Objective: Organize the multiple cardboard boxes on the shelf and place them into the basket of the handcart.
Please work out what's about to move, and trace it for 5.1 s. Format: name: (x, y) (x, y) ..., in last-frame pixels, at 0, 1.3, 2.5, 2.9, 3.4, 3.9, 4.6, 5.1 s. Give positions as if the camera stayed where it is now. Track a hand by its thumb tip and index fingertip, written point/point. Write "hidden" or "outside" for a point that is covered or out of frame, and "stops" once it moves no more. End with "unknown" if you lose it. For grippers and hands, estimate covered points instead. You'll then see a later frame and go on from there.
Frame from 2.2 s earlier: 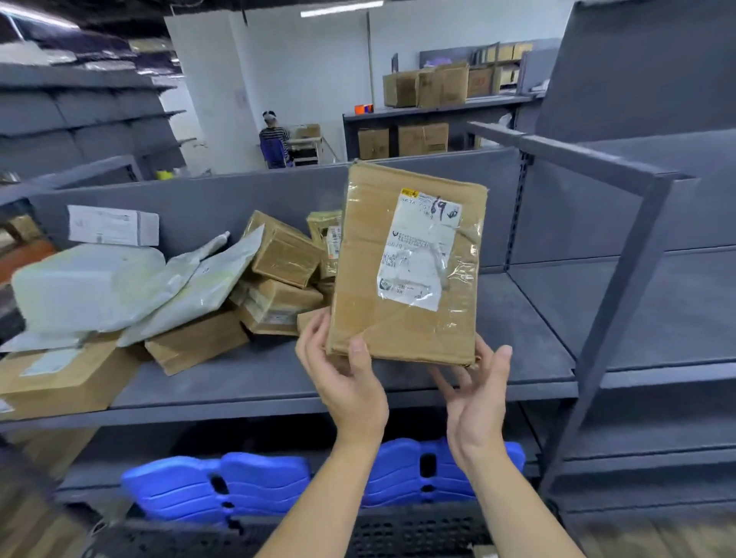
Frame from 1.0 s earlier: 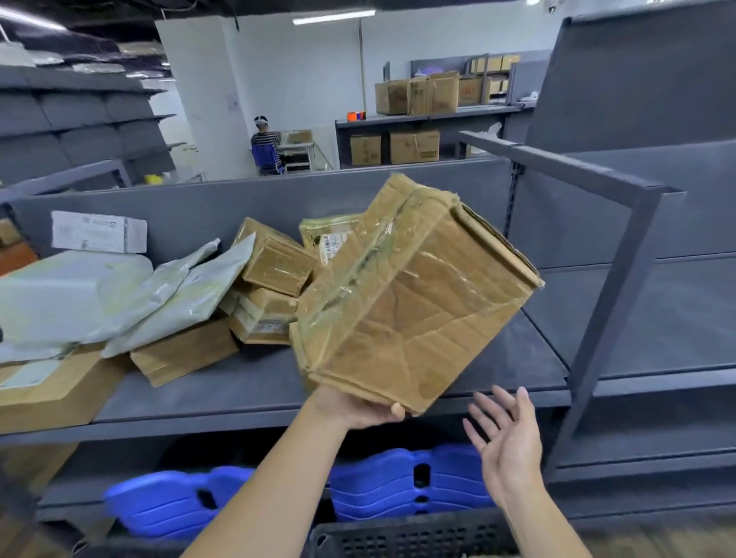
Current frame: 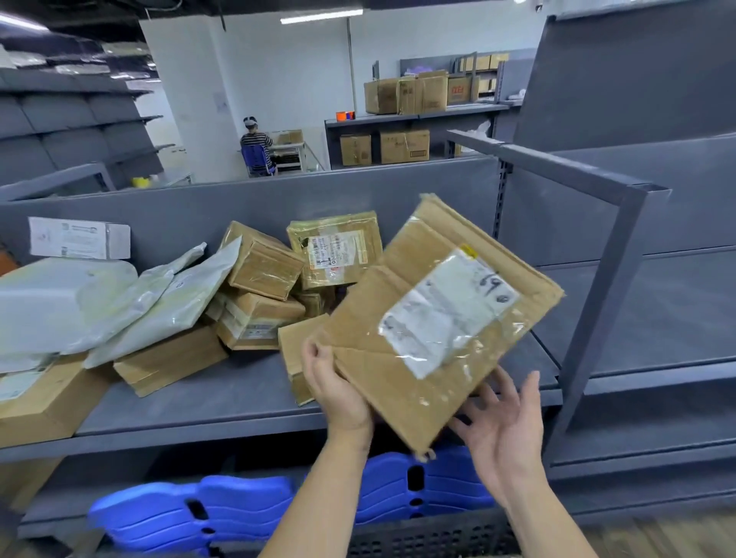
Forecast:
large cardboard box marked 69: (437, 322) outside outside outside outside outside outside outside
left hand: (323, 339)/(337, 326) outside outside outside outside outside outside outside
right hand: (528, 365)/(476, 356) outside outside outside outside outside outside outside

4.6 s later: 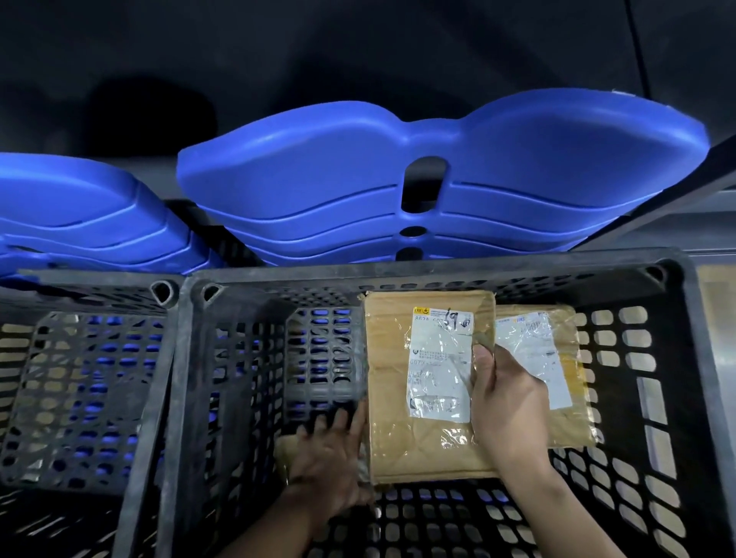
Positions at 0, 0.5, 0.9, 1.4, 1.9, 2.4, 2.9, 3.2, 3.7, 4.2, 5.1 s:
large cardboard box marked 69: (429, 385) (432, 384) (431, 389) (426, 390) (415, 389) (417, 381) (415, 390) (413, 384) (418, 381) stops
small narrow taped cardboard box: (316, 458) (344, 431) (327, 418) (332, 416) (314, 391) (314, 391) (327, 417) (332, 457) (335, 470) (333, 457) (339, 466)
left hand: (377, 485)/(360, 396) (359, 443)/(363, 354) (336, 388)/(302, 368) (339, 339)/(343, 334) (359, 354)/(366, 349) (399, 391)/(375, 347) (327, 411)/(334, 336) (316, 414)/(340, 359) (286, 433)/(328, 373) (287, 450)/(336, 372) (361, 417)/(349, 382)
right hand: (484, 348)/(475, 348) (486, 351)/(477, 344) (481, 352)/(475, 357) (481, 353)/(475, 361) (469, 349)/(464, 352) (458, 350)/(471, 312) (411, 458)/(423, 354) (438, 460)/(427, 361) (447, 455)/(445, 367) (442, 452)/(440, 367) (442, 456)/(440, 370)

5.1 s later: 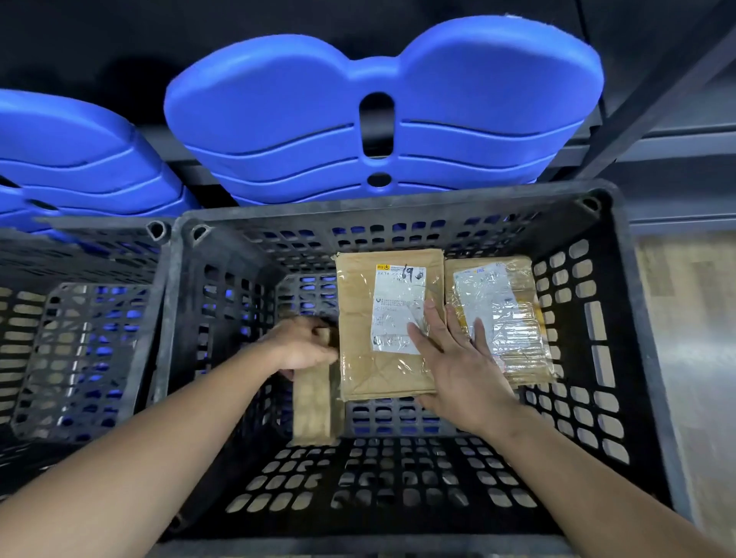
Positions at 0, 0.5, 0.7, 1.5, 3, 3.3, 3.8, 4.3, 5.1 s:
small narrow taped cardboard box: (315, 394) (286, 408) (272, 419) (404, 443) (481, 421) (478, 420) (468, 412) (470, 411) (464, 420)
left hand: (340, 359)/(331, 335) (281, 394)/(252, 358) (245, 417)/(204, 386) (354, 478)/(348, 422) (438, 426)/(433, 409) (445, 423)/(446, 426) (445, 442)/(443, 422) (446, 436)/(444, 407) (422, 421)/(450, 402)
right hand: (414, 394)/(411, 315) (413, 353)/(417, 319) (413, 356)/(430, 375) (436, 475)/(448, 415) (509, 409)/(513, 382) (492, 408)/(509, 384) (494, 422)/(510, 382) (493, 422)/(513, 391) (525, 372)/(498, 357)

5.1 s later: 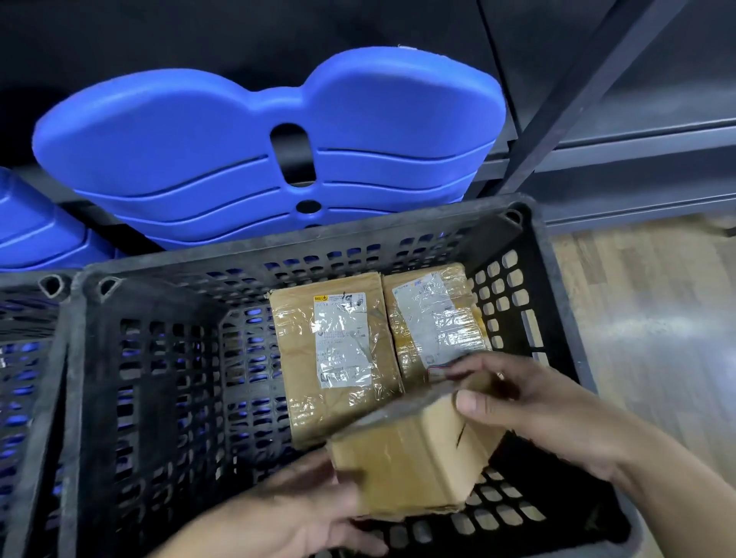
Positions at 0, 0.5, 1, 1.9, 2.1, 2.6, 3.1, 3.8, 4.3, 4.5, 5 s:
small narrow taped cardboard box: (416, 449) (447, 304) (449, 320) (441, 313) stops
left hand: (364, 470)/(400, 433) (422, 313)/(415, 282) (428, 325)/(404, 282) (54, 348)/(78, 207) unknown
right hand: (459, 406)/(440, 382) (433, 341)/(469, 281) (428, 400)/(459, 305) (225, 296)/(285, 227) outside unknown

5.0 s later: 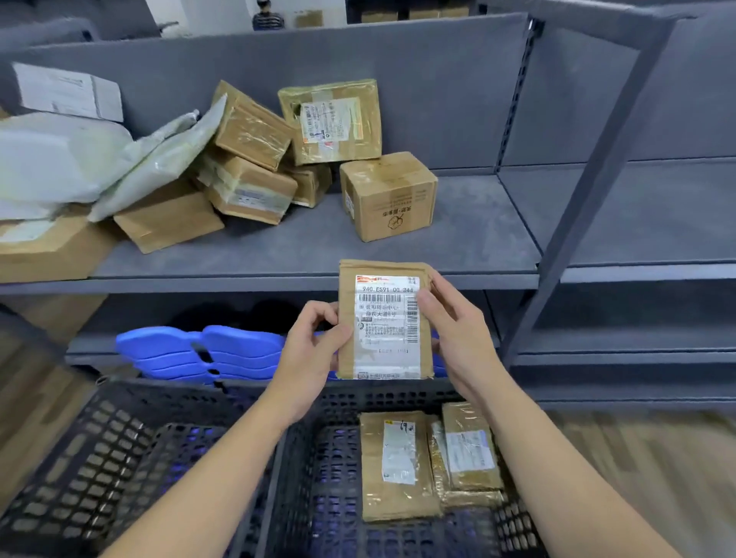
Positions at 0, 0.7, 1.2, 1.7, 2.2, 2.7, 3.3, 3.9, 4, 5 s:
small cardboard box with red-marked label: (385, 320) (420, 475) (463, 532) (477, 534) (474, 536) (473, 538) (479, 540) (473, 534) stops
left hand: (346, 328)/(341, 327) (409, 480)/(389, 435) (453, 539)/(444, 523) (478, 543)/(467, 539) (468, 507)/(469, 529) (455, 501)/(468, 518) (448, 497)/(465, 511) (455, 548)/(453, 543) (455, 544)/(455, 543) (413, 483)/(404, 460)
right hand: (417, 291)/(415, 264) (440, 464)/(436, 433) (474, 515)/(473, 504) (474, 515)/(487, 487) (460, 521)/(477, 490) (458, 523)/(476, 502) (438, 511)/(466, 501) outside/(486, 540) outside/(477, 529) (464, 480)/(466, 462)

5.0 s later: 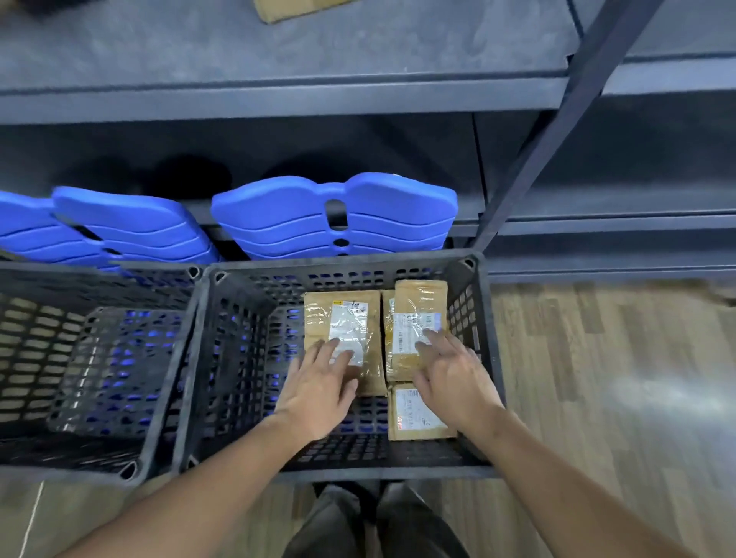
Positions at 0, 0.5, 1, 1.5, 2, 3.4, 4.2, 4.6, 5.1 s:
box wrapped in glossy yellowish tape: hidden outside outside outside outside outside outside (52, 128) (125, 69)
left hand: (354, 374)/(348, 348) (321, 347)/(312, 269) (167, 250)/(150, 172) (124, 148)/(131, 78) outside outside outside outside outside
right hand: (414, 370)/(420, 349) (367, 337)/(366, 286) (270, 226)/(270, 158) (169, 126)/(210, 52) outside outside outside outside outside

